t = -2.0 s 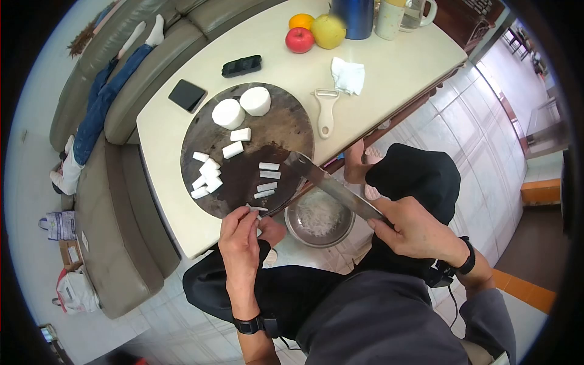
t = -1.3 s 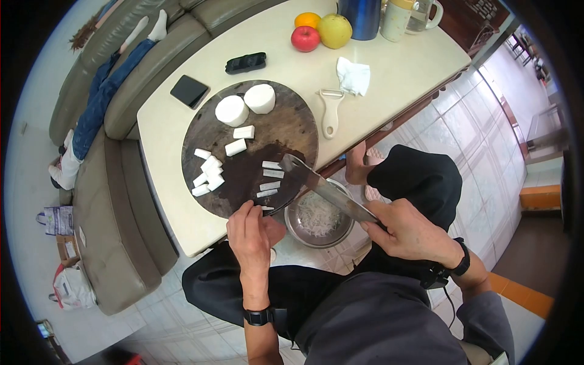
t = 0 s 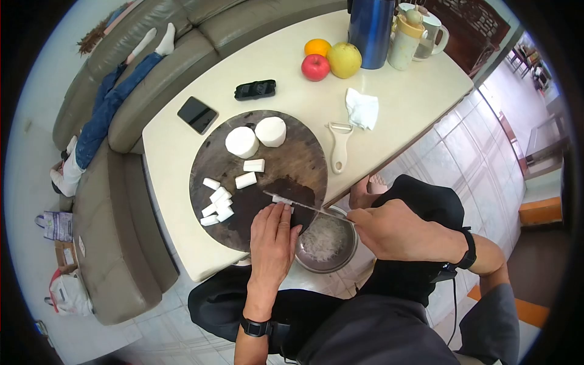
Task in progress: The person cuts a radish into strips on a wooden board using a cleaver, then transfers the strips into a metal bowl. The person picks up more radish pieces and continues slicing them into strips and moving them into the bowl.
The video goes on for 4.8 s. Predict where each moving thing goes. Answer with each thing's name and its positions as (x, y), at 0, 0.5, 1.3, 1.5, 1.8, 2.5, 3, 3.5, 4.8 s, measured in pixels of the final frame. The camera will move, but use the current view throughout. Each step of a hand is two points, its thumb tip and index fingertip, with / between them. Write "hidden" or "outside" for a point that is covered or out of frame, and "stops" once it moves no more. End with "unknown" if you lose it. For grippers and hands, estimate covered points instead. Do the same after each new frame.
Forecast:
steel cleaver with black handle: (308, 207) (302, 209) (292, 200) (293, 207) (279, 206) (285, 206) (277, 200) (287, 215) (269, 210)
right hand: (366, 233)/(366, 226) (360, 237)/(353, 221) (345, 231)/(343, 218) (352, 236)/(349, 223) (331, 233)/(330, 223) (344, 229)/(341, 219) (333, 225)/(332, 218) (345, 236)/(346, 229) (323, 234)/(323, 229)

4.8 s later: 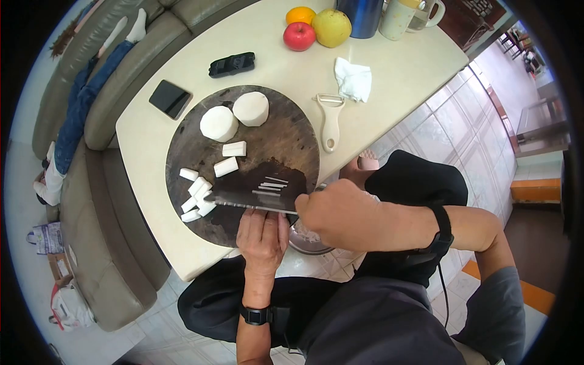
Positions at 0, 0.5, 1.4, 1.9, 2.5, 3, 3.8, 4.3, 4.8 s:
steel cleaver with black handle: (255, 202) (259, 205) (259, 192) (270, 219) (257, 222) (262, 221) (255, 224) (262, 222) (257, 226)
left hand: (279, 213)/(274, 208) (280, 212)/(276, 208) (273, 220)/(266, 212) (275, 229)/(272, 219) (276, 228)/(273, 219) (277, 228)/(274, 223) (277, 230)/(272, 222) (278, 230)/(273, 224) (276, 232)/(272, 227)
right hand: (319, 225)/(319, 219) (324, 226)/(325, 220) (323, 217)/(322, 210) (342, 228)/(338, 220) (324, 224)/(317, 217) (331, 225)/(325, 218) (321, 228)/(315, 219) (330, 222)/(329, 217) (329, 230)/(328, 221)

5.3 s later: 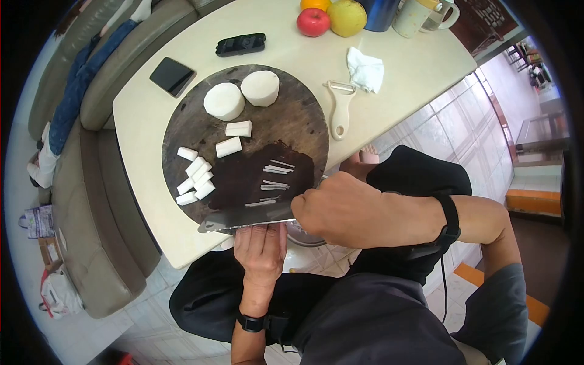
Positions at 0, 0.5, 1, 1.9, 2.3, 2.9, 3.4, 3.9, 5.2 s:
steel cleaver with black handle: (250, 217) (255, 220) (261, 219) (251, 218) (257, 176) (263, 200) (261, 202) (261, 204) (260, 191)
left hand: (279, 223)/(274, 218) (280, 224)/(275, 217) (278, 224)/(274, 219) (275, 226)/(273, 221) (265, 213)/(263, 205) (265, 218)/(264, 206) (265, 217)/(266, 207) (263, 218)/(265, 206) (259, 223)/(266, 209)
right hand: (323, 222)/(314, 212) (325, 222)/(326, 213) (331, 218)/(331, 208) (320, 220)/(318, 214) (328, 195)/(326, 185) (337, 218)/(332, 208) (334, 227)/(331, 218) (334, 225)/(328, 214) (327, 218)/(325, 213)

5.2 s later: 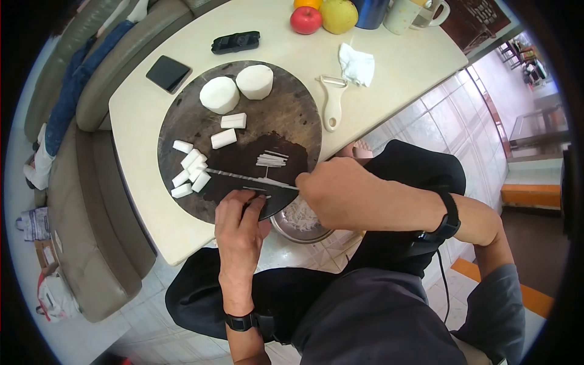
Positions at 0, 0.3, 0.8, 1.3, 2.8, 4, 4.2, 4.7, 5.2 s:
steel cleaver with black handle: (255, 180) (254, 190) (262, 204) (244, 197) (262, 150) (315, 155) (303, 196) (311, 231) (306, 203)
bunch of thin white radish strips: (271, 161) (271, 161) (271, 161) (271, 161) (271, 161) (271, 161) (261, 200) (268, 228) (255, 225)
left hand: (254, 213)/(260, 198) (252, 218)/(255, 203) (263, 219)/(261, 208) (265, 219)/(261, 207) (232, 195)/(229, 185) (236, 234)/(243, 226) (237, 228)/(248, 224) (266, 226)/(258, 215) (256, 235)/(248, 226)
right hand: (322, 205)/(320, 201) (326, 213)/(324, 204) (339, 219)/(334, 209) (314, 210)/(307, 200) (312, 189)/(323, 203) (351, 175)/(354, 186) (343, 207)/(355, 216) (354, 241)/(371, 245) (354, 227)/(365, 233)

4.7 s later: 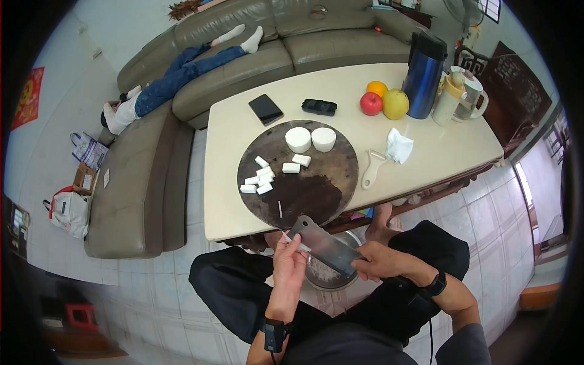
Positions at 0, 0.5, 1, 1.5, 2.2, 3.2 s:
steel cleaver with black handle: (325, 247) (328, 219) (305, 220) (321, 221) (356, 192) (372, 137)
bunch of thin white radish strips: (295, 244) (286, 243) (272, 240) (284, 254) hidden hidden
left hand: (295, 236)/(293, 227) (285, 240)/(282, 233) (263, 227)/(263, 224) (286, 246)/(283, 239) (315, 256)/(314, 249) (259, 161)/(262, 156)
right hand: (353, 266)/(366, 276) (354, 247)/(362, 257) (329, 237)/(334, 249) (351, 246)/(360, 259) (379, 226)/(382, 241) (376, 171)/(373, 182)

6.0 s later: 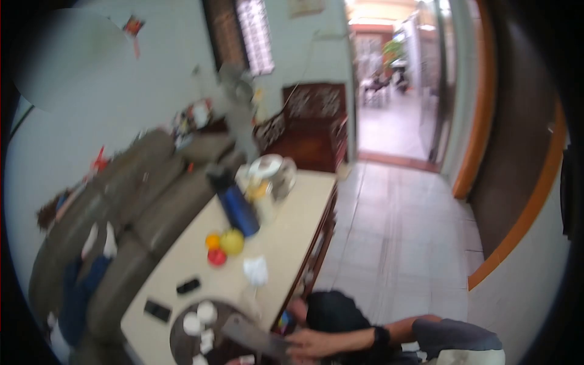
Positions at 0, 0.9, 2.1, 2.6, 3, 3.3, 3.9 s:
steel cleaver with black handle: (255, 339) (253, 353) (246, 356) (237, 352) (246, 356) (242, 355) (235, 356)
flat rectangular radish slice: hidden hidden (245, 362) (244, 355) (243, 350) stops
left hand: (244, 360)/(242, 361) (250, 364)/(246, 360) outside/(246, 364) stops
right hand: (290, 356)/(290, 358) (297, 354)/(292, 348) (285, 354)/(286, 349) (275, 352)/(273, 346) (284, 354)/(284, 348) (280, 354)/(275, 347) (275, 355)/(270, 348)

